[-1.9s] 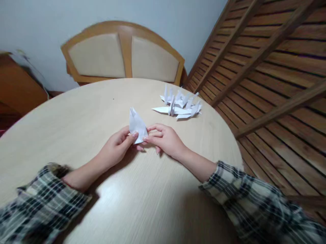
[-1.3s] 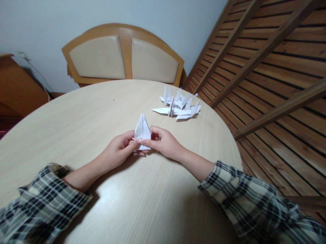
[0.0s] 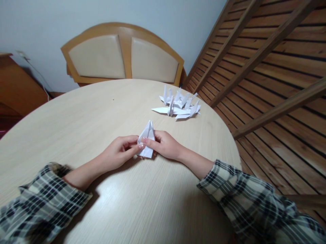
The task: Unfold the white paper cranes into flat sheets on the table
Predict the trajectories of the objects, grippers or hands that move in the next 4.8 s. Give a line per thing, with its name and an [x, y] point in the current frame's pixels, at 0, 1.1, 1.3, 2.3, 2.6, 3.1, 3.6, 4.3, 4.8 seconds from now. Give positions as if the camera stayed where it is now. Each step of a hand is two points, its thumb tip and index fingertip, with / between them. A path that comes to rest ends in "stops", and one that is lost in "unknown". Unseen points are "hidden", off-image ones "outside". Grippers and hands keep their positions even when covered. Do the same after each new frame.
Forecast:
partly unfolded white paper crane: [147, 141] [148, 144] [147, 144] [148, 144] [150, 137] [151, 137] [146, 128] [146, 127] [144, 124]
left hand: [146, 146]/[144, 153] [147, 148]/[141, 156] [147, 149]/[141, 156] [147, 147]/[141, 155] [146, 145]/[147, 147] [146, 146]/[147, 149] [144, 138]/[143, 140] [144, 137]/[143, 141] [143, 135]/[141, 139]
right hand: [140, 140]/[144, 145] [142, 133]/[148, 143] [144, 131]/[151, 142] [149, 125]/[154, 138] [155, 119]/[159, 133] [157, 117]/[160, 131] [144, 129]/[144, 136] [144, 130]/[145, 137] [143, 134]/[148, 142]

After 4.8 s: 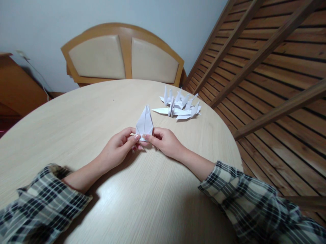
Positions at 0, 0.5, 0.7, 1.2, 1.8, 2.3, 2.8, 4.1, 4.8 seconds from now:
left hand: [144, 136]/[142, 140] [141, 134]/[140, 141] [139, 133]/[139, 139] [138, 131]/[138, 137] [140, 133]/[139, 139] [141, 133]/[140, 141] [140, 133]/[140, 141] [141, 134]/[140, 141] [139, 134]/[134, 132]
right hand: [143, 135]/[149, 143] [142, 136]/[147, 143] [147, 129]/[149, 141] [146, 131]/[147, 134] [146, 135]/[148, 135] stops

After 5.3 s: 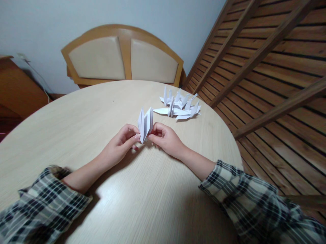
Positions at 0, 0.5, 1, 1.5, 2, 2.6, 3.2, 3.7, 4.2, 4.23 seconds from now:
left hand: [142, 136]/[140, 136] [144, 142]/[139, 137] [144, 140]/[140, 137] [143, 137]/[141, 138] stops
right hand: [146, 136]/[150, 136] [143, 137]/[151, 138] [143, 136]/[150, 137] [146, 131]/[151, 134] stops

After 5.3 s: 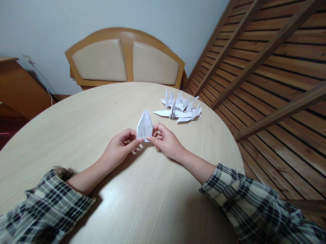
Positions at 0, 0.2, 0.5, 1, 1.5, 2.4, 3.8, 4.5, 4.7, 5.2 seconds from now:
partly unfolded white paper crane: [145, 127] [144, 127] [152, 120] [147, 127] [149, 129] [147, 133] [149, 139] [149, 141] stops
left hand: [144, 140]/[140, 140] [143, 136]/[140, 140] [151, 127]/[146, 127] [150, 123]/[149, 129] [152, 127]/[149, 133] [150, 126]/[150, 135] [152, 129]/[149, 137] [149, 124]/[144, 136] stops
right hand: [146, 137]/[151, 134] [146, 137]/[150, 134] [153, 128]/[157, 125] [148, 134]/[152, 123] [148, 134]/[149, 131] [147, 137]/[149, 134] [149, 133]/[153, 139] [147, 135]/[152, 141] stops

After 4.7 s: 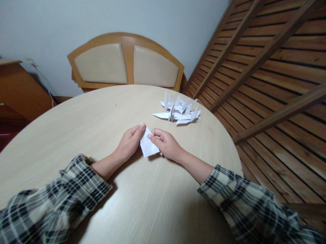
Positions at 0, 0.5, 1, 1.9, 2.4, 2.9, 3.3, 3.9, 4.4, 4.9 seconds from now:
partly unfolded white paper crane: [148, 143] [148, 144] [155, 129] [152, 123] [152, 123] [152, 122] [152, 122] [151, 127] stops
left hand: [148, 126]/[144, 137] [147, 126]/[143, 136] [151, 129]/[147, 142] [152, 131]/[151, 139] [154, 131]/[153, 138] [155, 133]/[153, 138] [153, 134]/[153, 138] [151, 135]/[154, 133] stops
right hand: [147, 136]/[152, 142] [147, 137]/[152, 144] [156, 124]/[158, 131] [155, 129]/[156, 121] [153, 131]/[153, 125] [153, 132]/[152, 127] [152, 132]/[153, 132] [155, 133]/[153, 133] stops

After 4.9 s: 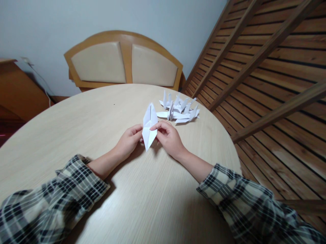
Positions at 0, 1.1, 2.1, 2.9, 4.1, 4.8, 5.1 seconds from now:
left hand: [150, 133]/[152, 132] [151, 131]/[151, 133] [153, 130]/[151, 132] [153, 131]/[152, 133] [152, 129]/[152, 131] [150, 128]/[151, 124] [149, 128]/[149, 123]

